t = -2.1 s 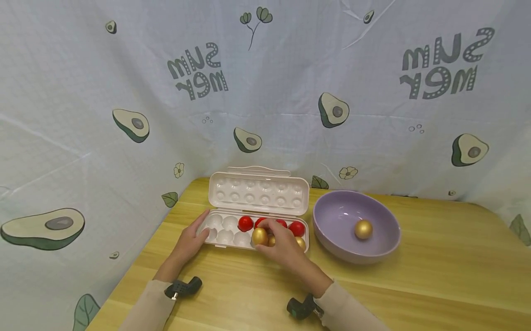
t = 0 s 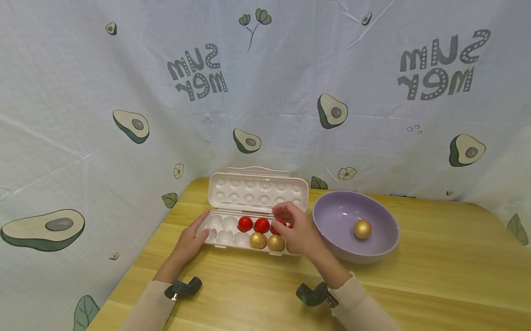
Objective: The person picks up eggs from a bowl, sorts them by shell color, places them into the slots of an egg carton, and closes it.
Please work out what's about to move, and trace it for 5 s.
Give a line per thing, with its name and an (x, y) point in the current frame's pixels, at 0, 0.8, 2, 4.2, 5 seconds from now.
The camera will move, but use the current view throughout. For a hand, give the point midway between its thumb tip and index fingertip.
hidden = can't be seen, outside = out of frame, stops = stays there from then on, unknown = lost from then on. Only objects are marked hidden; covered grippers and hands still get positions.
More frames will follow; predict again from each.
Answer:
golden egg: (363, 229) (363, 229) (363, 229) (354, 232) (346, 237)
right hand: (282, 217) (320, 196) (346, 199) (365, 226) (357, 233)

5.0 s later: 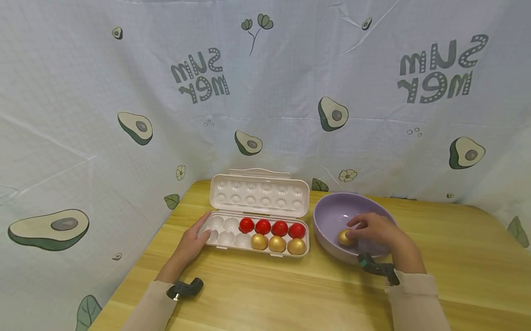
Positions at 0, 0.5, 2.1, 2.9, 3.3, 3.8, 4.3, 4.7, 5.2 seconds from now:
golden egg: (347, 238) (346, 239) (345, 235) (338, 225) (334, 220) (323, 215) (310, 216) (296, 217) (274, 222)
right hand: (358, 234) (354, 242) (353, 238) (345, 226) (343, 221) (332, 217) (318, 217) (302, 218) (280, 223)

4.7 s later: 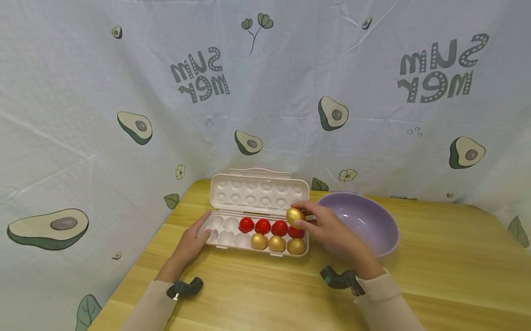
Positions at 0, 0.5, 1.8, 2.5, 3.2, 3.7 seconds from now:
golden egg: (295, 217) (274, 222) (246, 225) (243, 233) (241, 238) (241, 239)
right hand: (302, 217) (280, 222) (252, 225) (249, 234) stops

